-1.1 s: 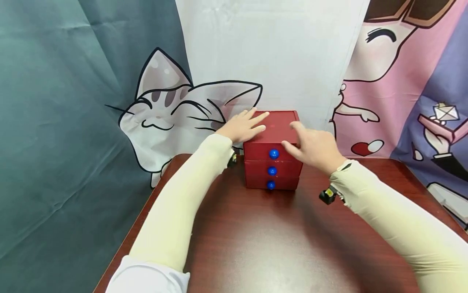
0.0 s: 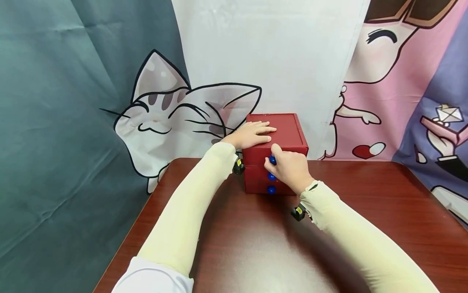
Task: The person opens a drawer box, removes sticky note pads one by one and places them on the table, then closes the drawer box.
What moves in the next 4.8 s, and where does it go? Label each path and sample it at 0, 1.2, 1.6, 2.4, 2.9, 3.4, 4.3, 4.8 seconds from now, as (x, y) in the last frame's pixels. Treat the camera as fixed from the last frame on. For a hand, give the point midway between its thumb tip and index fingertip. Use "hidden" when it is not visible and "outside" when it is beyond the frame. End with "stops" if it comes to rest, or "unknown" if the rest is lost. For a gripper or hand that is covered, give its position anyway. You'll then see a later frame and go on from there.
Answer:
red drawer with blue knob: (271, 156) (274, 163) (274, 163) (276, 168) (278, 172) (278, 173) (278, 177) (278, 177)
right hand: (272, 159) (275, 170) (275, 171) (276, 182) (278, 189) (276, 188) (268, 155) (269, 166)

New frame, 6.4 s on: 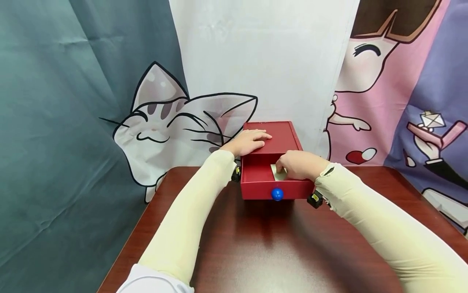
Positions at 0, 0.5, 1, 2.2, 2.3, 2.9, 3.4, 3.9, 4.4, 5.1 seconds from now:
white sticky note pad: (279, 173) (276, 168) (281, 163) (322, 164) (320, 173) (320, 191) (321, 187) (320, 185) (325, 186) (325, 186)
right hand: (281, 177) (278, 172) (282, 160) (327, 165) (324, 175) (313, 198) (309, 193) (308, 189) (319, 173) (303, 167)

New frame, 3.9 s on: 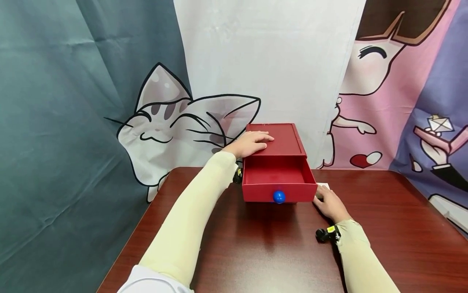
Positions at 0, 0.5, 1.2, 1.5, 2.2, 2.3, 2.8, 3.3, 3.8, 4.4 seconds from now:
red drawer with blue knob: (279, 181) (279, 181) (279, 182) (278, 181) (278, 177) (278, 177) (276, 174) (275, 171) (274, 166) (273, 165)
right hand: (311, 192) (322, 177) (305, 170) (305, 168) (302, 165) (302, 165) (301, 161) (299, 159) stops

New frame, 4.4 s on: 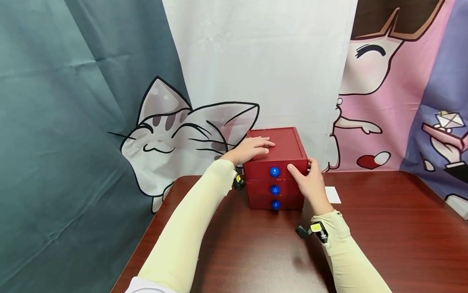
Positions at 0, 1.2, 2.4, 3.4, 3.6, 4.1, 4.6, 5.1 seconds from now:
red drawer with blue knob: (275, 188) (275, 188) (276, 195) (277, 204) stops
right hand: (299, 161) (288, 176) (275, 204) (276, 218) (276, 219) (276, 220) (272, 200) (276, 204)

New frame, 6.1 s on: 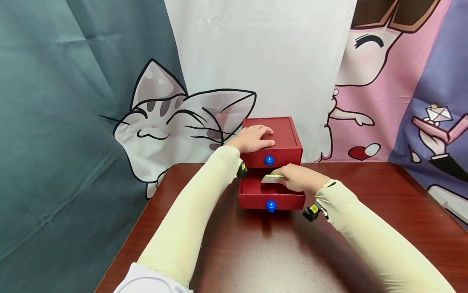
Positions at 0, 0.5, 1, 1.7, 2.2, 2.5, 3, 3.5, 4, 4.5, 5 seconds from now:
yellow-green sticky note pad: (275, 178) (296, 170) (324, 167) (343, 187) (343, 191) (345, 186) (345, 183) (345, 183) (344, 182) (348, 185) (348, 185)
right hand: (271, 184) (297, 174) (327, 171) (349, 191) (341, 194) (343, 193) (343, 189) (342, 188) (342, 186) (346, 180) (319, 183)

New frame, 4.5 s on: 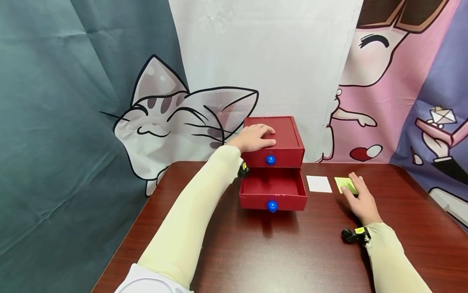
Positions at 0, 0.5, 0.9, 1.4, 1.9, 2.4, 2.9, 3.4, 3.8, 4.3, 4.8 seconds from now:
red drawer with blue knob: (273, 193) (273, 193) (273, 193) (273, 191) (273, 188) (271, 184) (271, 179) (271, 177) stops
right hand: (347, 182) (320, 184) (300, 191) (297, 187) (296, 182) (294, 178) (293, 174) (293, 172) (292, 172) (292, 172) (290, 165)

